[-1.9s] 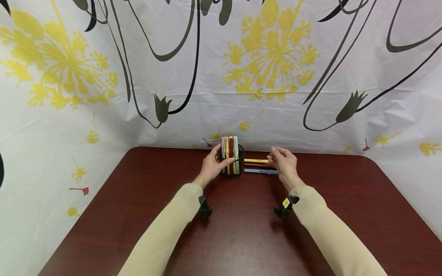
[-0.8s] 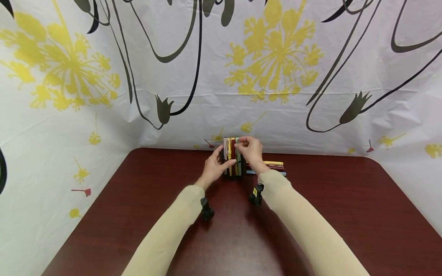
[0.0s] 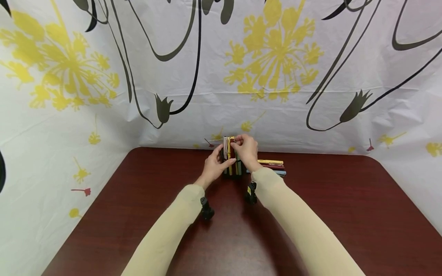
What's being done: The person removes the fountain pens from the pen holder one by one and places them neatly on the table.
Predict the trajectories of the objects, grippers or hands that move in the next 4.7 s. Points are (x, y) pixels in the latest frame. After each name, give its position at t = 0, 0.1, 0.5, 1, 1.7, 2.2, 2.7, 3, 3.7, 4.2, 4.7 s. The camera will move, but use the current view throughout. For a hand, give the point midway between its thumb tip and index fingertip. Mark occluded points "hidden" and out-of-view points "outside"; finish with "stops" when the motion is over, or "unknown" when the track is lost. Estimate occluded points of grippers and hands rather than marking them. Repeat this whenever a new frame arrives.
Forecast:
dark red fountain pen: (233, 154) (233, 154) (233, 154) (233, 154) (237, 153) (247, 143) (271, 150) (273, 167) (265, 177) stops
right hand: (237, 142) (236, 142) (235, 142) (235, 142) (245, 136) (265, 131) (295, 145) (296, 164) (287, 176) (288, 179) (289, 181)

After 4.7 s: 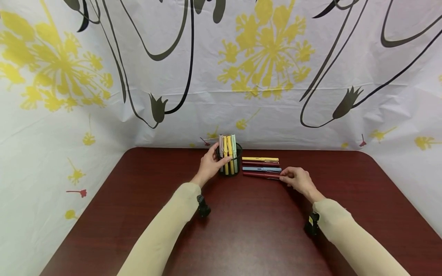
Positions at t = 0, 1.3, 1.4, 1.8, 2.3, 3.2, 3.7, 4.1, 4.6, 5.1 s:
right hand: (284, 177) (285, 179) (285, 179) (286, 179) (285, 179) (284, 178) (286, 178) (286, 178) (287, 167) (266, 146)

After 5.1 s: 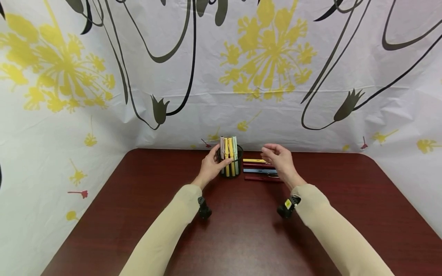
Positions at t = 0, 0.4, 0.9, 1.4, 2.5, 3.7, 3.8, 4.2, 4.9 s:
mint green fountain pen: (235, 156) (235, 156) (235, 156) (236, 155) (238, 149) (271, 162) (271, 166) (267, 177) (265, 185)
right hand: (267, 147) (250, 139) (241, 139) (238, 138) (244, 134) (294, 159) (293, 162) (290, 173) (288, 182)

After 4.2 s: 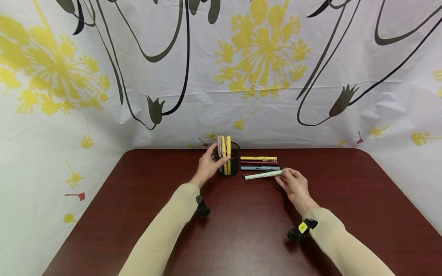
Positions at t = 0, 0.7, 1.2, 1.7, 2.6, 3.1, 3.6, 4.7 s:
mint green fountain pen: (264, 175) (262, 182) stops
right hand: (287, 169) (285, 178) (285, 183) stops

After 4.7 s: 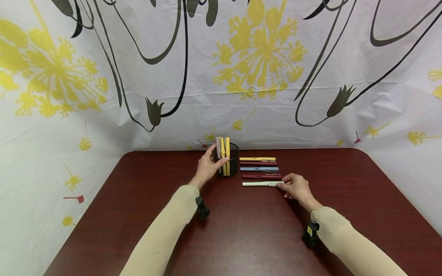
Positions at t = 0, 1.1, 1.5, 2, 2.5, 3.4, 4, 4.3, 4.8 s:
right hand: (284, 183) (283, 184) (283, 184) (286, 173) (261, 145) (233, 138) (230, 139) stops

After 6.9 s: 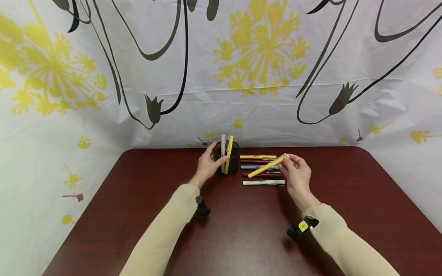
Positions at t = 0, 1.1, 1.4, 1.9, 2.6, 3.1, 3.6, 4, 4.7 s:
yellow fountain pen: (267, 166) (262, 187) (263, 189) (266, 190) (266, 190) (265, 188) (265, 189) stops
right hand: (290, 156) (286, 188) (287, 190) stops

